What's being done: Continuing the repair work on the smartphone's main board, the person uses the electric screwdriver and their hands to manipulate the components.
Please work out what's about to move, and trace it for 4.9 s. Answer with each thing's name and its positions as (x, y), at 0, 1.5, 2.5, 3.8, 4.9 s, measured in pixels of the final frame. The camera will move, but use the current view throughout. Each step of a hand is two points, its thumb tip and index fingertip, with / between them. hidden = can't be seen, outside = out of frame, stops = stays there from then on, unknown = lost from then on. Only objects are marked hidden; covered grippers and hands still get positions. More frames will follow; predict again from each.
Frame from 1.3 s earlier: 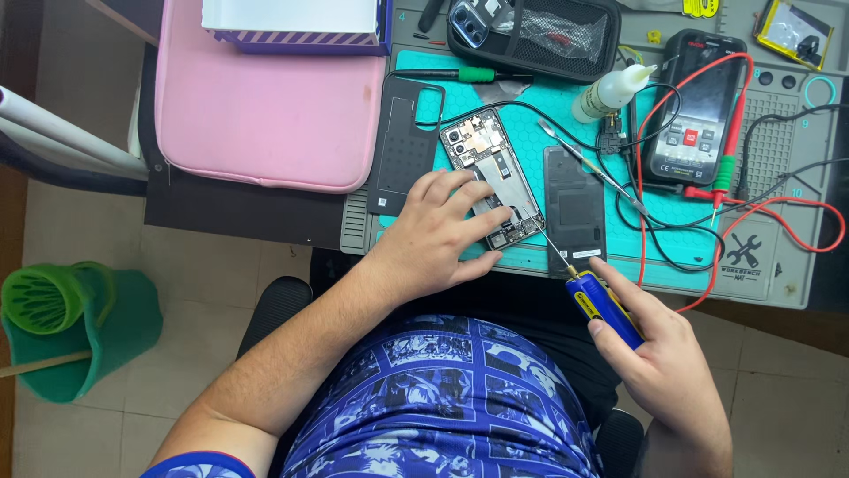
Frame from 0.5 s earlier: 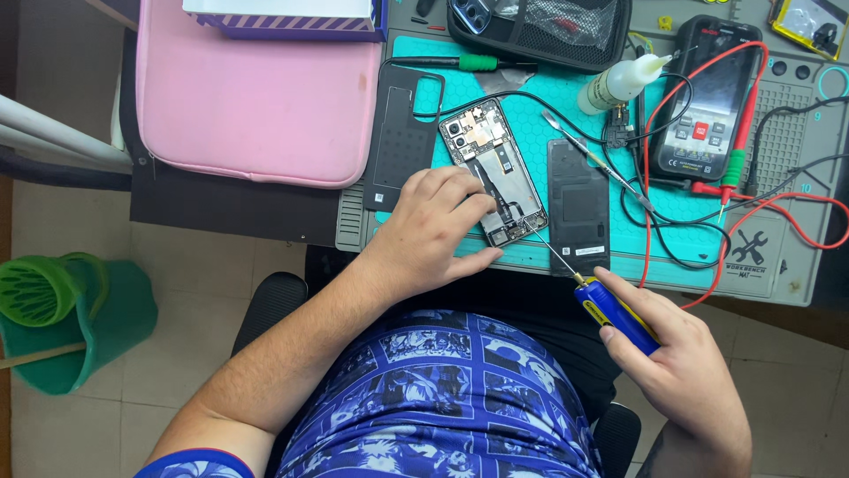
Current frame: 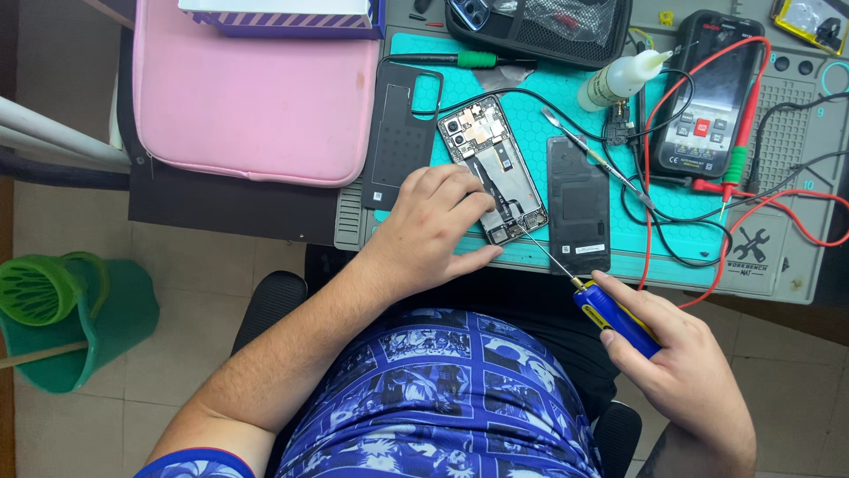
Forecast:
blue and yellow electric screwdriver: (616, 320) (623, 242) (620, 241) (622, 233) (615, 231)
left hand: (497, 251)/(488, 208) (493, 248)/(488, 207) (495, 245)/(489, 207) (477, 230)/(470, 212) (503, 233)/(478, 148)
right hand: (608, 338)/(597, 277) (609, 258)/(626, 202) (604, 255)/(623, 201) (607, 252)/(628, 202) (604, 250)/(622, 193)

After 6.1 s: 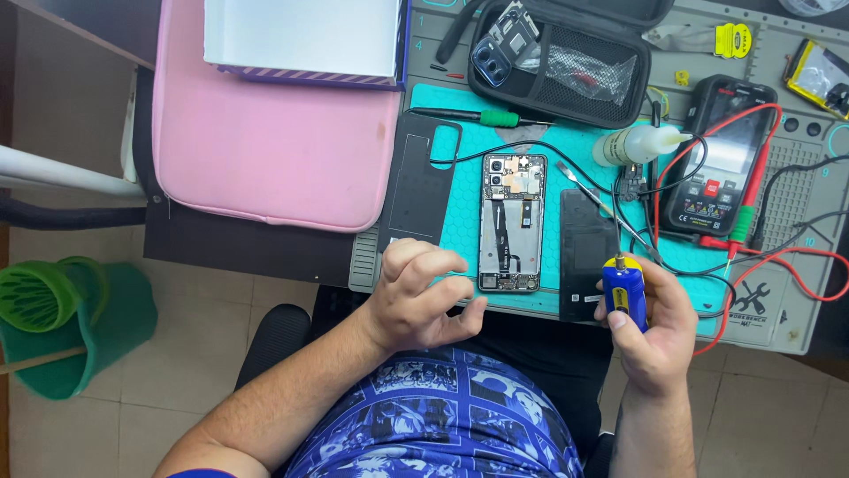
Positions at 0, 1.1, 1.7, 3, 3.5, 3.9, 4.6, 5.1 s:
left hand: (484, 298)/(465, 291) (503, 299)/(500, 283) (504, 294)/(499, 270) (504, 293)/(497, 272) (509, 304)/(499, 303) (502, 302)/(511, 288) (501, 296)/(505, 278) (501, 295)/(500, 261)

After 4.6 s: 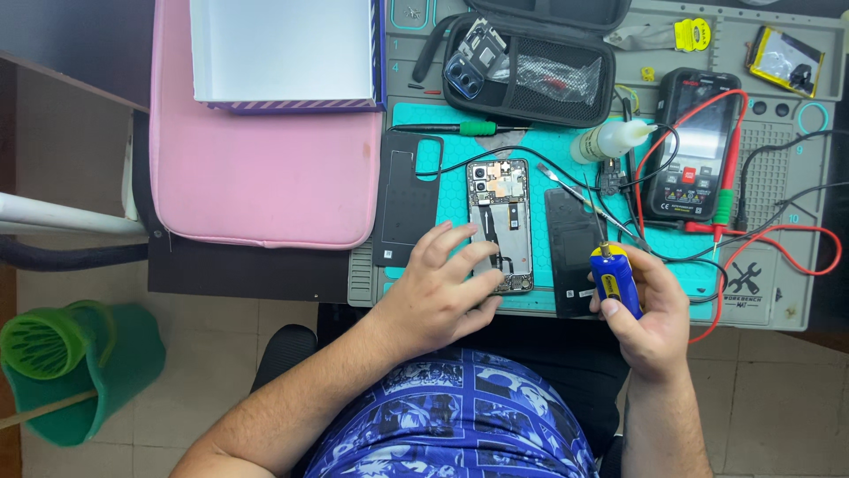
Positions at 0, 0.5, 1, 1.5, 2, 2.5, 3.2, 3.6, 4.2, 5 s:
left hand: (496, 298)/(497, 280) (495, 297)/(491, 264) (496, 295)/(487, 268) (403, 313)/(419, 214) (489, 312)/(476, 302) (503, 296)/(490, 281) (499, 295)/(495, 245) (501, 297)/(496, 241) (500, 297)/(493, 243) (488, 296)/(459, 304)

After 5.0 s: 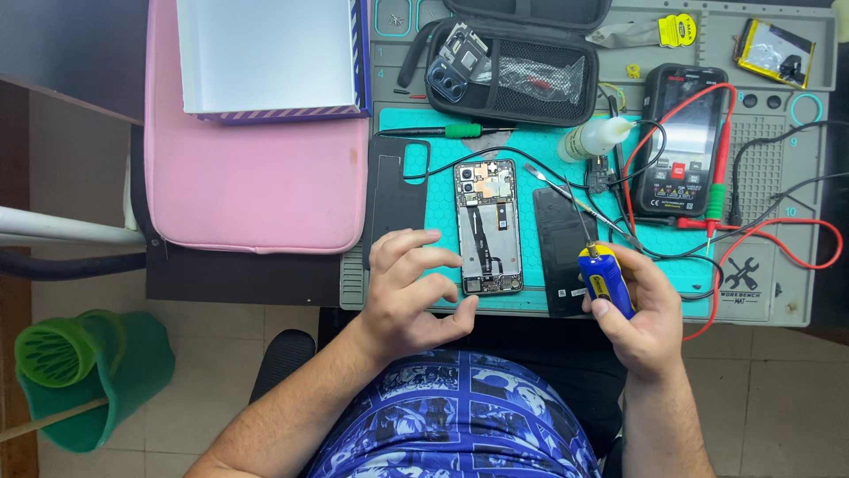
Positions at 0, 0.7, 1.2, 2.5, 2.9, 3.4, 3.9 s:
blue and yellow electric screwdriver: (605, 280) (606, 277) (607, 278) (608, 278) (607, 277) (637, 279) (672, 273)
left hand: (475, 296)/(447, 306) (490, 320)/(493, 287) (492, 325)/(490, 293) (479, 300)/(478, 268) (488, 308)/(480, 276) (482, 322)/(460, 241) (462, 310)/(450, 246)
right hand: (597, 304)/(607, 249) (598, 298)/(607, 243) (599, 297)/(607, 242) (598, 300)/(606, 243) (598, 299)/(602, 245) (641, 297)/(630, 244) (691, 284)/(661, 229)

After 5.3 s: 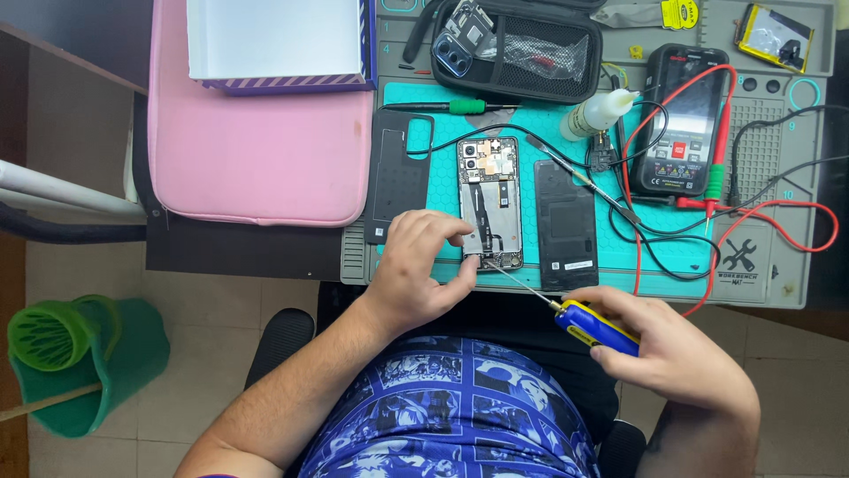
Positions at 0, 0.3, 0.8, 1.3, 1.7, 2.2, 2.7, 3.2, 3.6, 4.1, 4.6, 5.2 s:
blue and yellow electric screwdriver: (598, 329) (611, 313) (618, 273) (602, 263) (603, 259) (603, 259) (605, 255) (604, 257) (615, 255) (621, 274) (602, 267) (607, 247)
left hand: (472, 260)/(471, 233) (463, 265)/(467, 254) (469, 261)/(468, 251) (488, 277)/(483, 259) (487, 272)/(479, 261) (489, 269)/(479, 262) (515, 467)/(543, 452) (478, 253)/(460, 247) (483, 278)/(473, 236) (483, 276)/(472, 238) (484, 268)/(479, 258) (478, 261)/(484, 247)
right hand: (599, 354)/(562, 306) (609, 336)/(586, 289) (600, 295)/(617, 237) (586, 284)/(592, 229) (589, 276)/(595, 227) (588, 277)/(595, 227) (589, 274)/(599, 224) (589, 276)/(598, 225) (603, 276)/(613, 224) (599, 295)/(618, 227) (580, 286)/(595, 231) (591, 262)/(607, 218)

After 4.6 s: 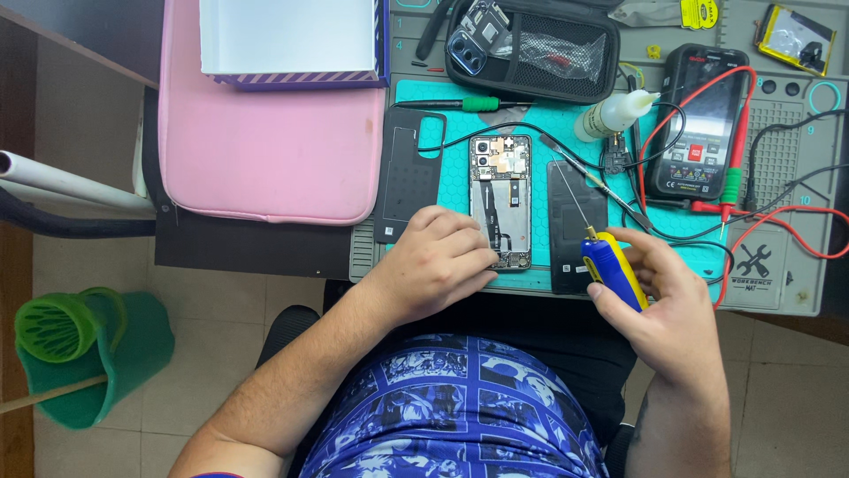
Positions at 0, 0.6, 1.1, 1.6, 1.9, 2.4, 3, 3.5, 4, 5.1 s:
blue and yellow electric screwdriver: (614, 272) (620, 251) (607, 237) (606, 235) (610, 236) (607, 235) (612, 235) (618, 239) stops
opened smartphone: (500, 203) (500, 203) (498, 207) (496, 206) (497, 206) (496, 207) (500, 206) (497, 204) (485, 196) (467, 211)
left hand: (495, 271)/(489, 260) (489, 264)/(496, 250) (501, 277)/(494, 254) (497, 271)/(494, 257) (498, 271)/(495, 256) (498, 273)/(495, 258) (501, 274)/(496, 259) (496, 272)/(493, 254) (489, 267)/(491, 227) (474, 284)/(424, 195)
right hand: (591, 291)/(608, 235) (603, 266)/(619, 222) (586, 247)/(612, 204) (580, 247)/(613, 201) (587, 249)/(622, 204) (586, 250)/(619, 208) (592, 249)/(625, 214) (514, 271)/(514, 226) (508, 268)/(511, 231) (482, 259)/(460, 238)

